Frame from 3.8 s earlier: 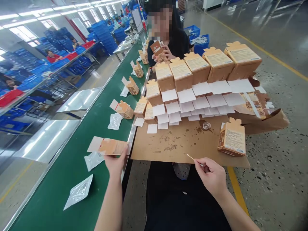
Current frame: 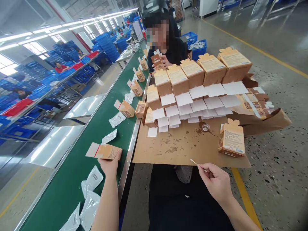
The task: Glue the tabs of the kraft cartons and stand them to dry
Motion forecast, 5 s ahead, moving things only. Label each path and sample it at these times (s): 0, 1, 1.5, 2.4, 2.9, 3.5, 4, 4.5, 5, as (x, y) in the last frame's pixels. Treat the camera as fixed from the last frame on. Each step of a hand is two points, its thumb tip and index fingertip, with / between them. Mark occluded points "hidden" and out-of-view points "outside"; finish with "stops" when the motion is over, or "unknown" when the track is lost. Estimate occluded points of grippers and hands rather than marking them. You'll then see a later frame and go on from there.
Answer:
cotton swab: (196, 164) (206, 161) (213, 136) (181, 155) (176, 157) (188, 162) (193, 161) (207, 159) (203, 158)
kraft carton: (109, 152) (123, 106) stops
kraft carton: (141, 109) (133, 124) (140, 145) (153, 143) (155, 147) (160, 150) (104, 159) (123, 114) (123, 114)
left hand: (121, 149)/(104, 154) (129, 140)/(130, 139) (133, 150)/(133, 148) (159, 150)/(151, 146) (163, 156)/(153, 146) (166, 157)/(158, 151) (121, 160)/(108, 161) (121, 159)/(113, 160) (142, 118)/(142, 121)
right hand: (199, 165)/(199, 172) (208, 162)/(208, 168) (215, 139)/(214, 144) (185, 155)/(183, 160) (178, 158)/(178, 165) (192, 162)/(191, 170) (196, 162)/(196, 168) (208, 161)/(208, 166) (206, 161)/(205, 166)

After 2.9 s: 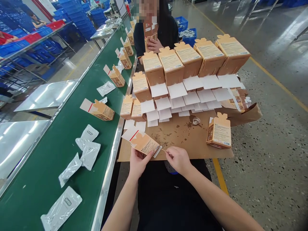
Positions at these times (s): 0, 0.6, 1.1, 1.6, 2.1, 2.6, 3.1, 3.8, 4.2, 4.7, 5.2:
cotton swab: (165, 151) (178, 155) (183, 154) (195, 152) (193, 152) (199, 122) (189, 131) (169, 150) (174, 153) (178, 152) (179, 150)
kraft carton: (144, 144) (151, 148) (76, 166) (100, 108) stops
kraft carton: (127, 107) (127, 107) (127, 107) (127, 107) (127, 108) (121, 147) (139, 140) (146, 147) (149, 147) (90, 153) (89, 140)
left hand: (152, 151)/(141, 141) (156, 152)/(147, 146) (104, 158)/(87, 162) (104, 159)/(94, 160) (127, 111)/(128, 114) (129, 152)/(125, 143) (147, 144)/(140, 140) (152, 150)/(141, 142) (156, 151)/(143, 145) (106, 149)/(87, 155) (107, 143)/(82, 147)
right hand: (167, 152)/(168, 159) (181, 155)/(180, 163) (186, 155)/(185, 161) (197, 154)/(196, 158) (196, 155)/(194, 159) (202, 124)/(202, 130) (191, 133)/(188, 136) (171, 150)/(170, 155) (176, 153)/(174, 159) (180, 153)/(179, 159) (182, 151)/(180, 157)

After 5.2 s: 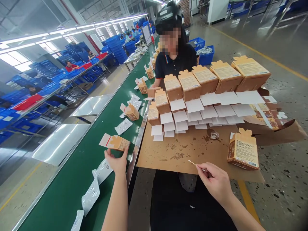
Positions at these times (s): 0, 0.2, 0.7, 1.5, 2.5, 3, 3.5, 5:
cotton swab: (194, 164) (209, 165) (208, 161) (211, 140) (192, 168) (194, 167) (201, 163) (179, 165)
kraft carton: (117, 143) (142, 94) stops
kraft carton: hidden hidden (151, 113) (155, 149) (165, 156) (155, 134) (144, 110) (144, 110)
kraft carton: hidden hidden hidden hidden hidden hidden (146, 103) (158, 148)
left hand: (127, 149)/(108, 149) (129, 146)/(122, 145) (152, 118)/(151, 120) (162, 154)/(156, 148) (170, 163)/(157, 155) unknown
right hand: (198, 166)/(196, 172) (212, 168)/(211, 173) (214, 164)/(210, 169) (213, 143)/(211, 147) (195, 169)/(193, 177) (196, 168)/(196, 176) (203, 165)/(203, 171) (182, 166)/(181, 173)

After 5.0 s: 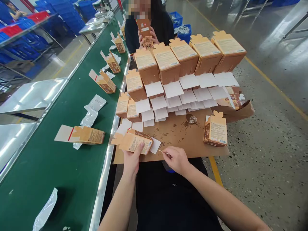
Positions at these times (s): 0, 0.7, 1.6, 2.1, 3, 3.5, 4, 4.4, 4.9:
cotton swab: (161, 151) (174, 151) (176, 149) (183, 145) (160, 152) (175, 151) (181, 151) (180, 148) (200, 141)
kraft carton: (135, 142) (149, 143) (93, 109) stops
kraft carton: hidden hidden (115, 115) (115, 118) (138, 139) (126, 145) (109, 155) (80, 170) (72, 156)
left hand: (142, 141)/(132, 134) (157, 146)/(139, 139) (98, 151)/(65, 159) (110, 117)/(109, 114) (147, 141)/(140, 136) unknown
right hand: (164, 152)/(164, 159) (177, 152)/(176, 157) (177, 150)/(178, 157) (183, 146)/(184, 150) (163, 153)/(163, 159) (178, 152)/(177, 158) (183, 152)/(183, 158) (182, 149)/(182, 154) (202, 142)/(201, 146)

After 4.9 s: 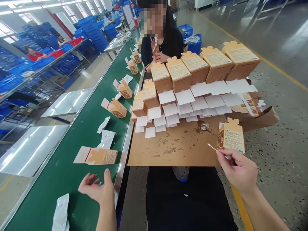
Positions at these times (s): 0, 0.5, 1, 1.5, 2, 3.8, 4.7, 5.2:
cotton swab: (214, 148) (205, 146) (206, 124) (171, 159) (182, 157) (195, 157) (172, 156) (188, 158)
kraft carton: (139, 105) (139, 103) (142, 145) (151, 144) hidden (116, 115) stops
kraft carton: hidden hidden hidden hidden (140, 107) (140, 108) (149, 144) (157, 151)
left hand: (111, 166)/(89, 173) (138, 103)/(136, 107) (146, 151)/(144, 143) (159, 151)/(150, 144) unknown
right hand: (216, 150)/(215, 154) (209, 148)/(208, 154) (208, 127)/(211, 131) (174, 160)/(173, 166) (185, 158)/(184, 164) (198, 158)/(196, 163) (174, 159)/(173, 165) (191, 160)/(190, 167)

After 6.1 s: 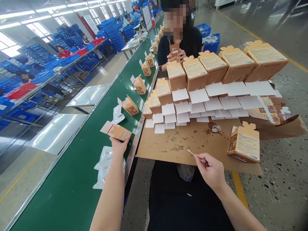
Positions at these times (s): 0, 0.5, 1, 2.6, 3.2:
cotton swab: (193, 153) (213, 156) (209, 158) (200, 162) (203, 158)
kraft carton: (119, 133) (132, 102) stops
kraft carton: (148, 110) (148, 110) (128, 129) (112, 154) (118, 141)
left hand: (129, 137)/(115, 134) (140, 115)/(137, 114) (135, 133)/(131, 129) (125, 154)/(107, 153) (128, 152)/(110, 152)
right hand: (196, 155)/(195, 160) (217, 159)/(215, 164) (212, 160)/(209, 165) (201, 163)/(202, 170) (205, 159)/(206, 166)

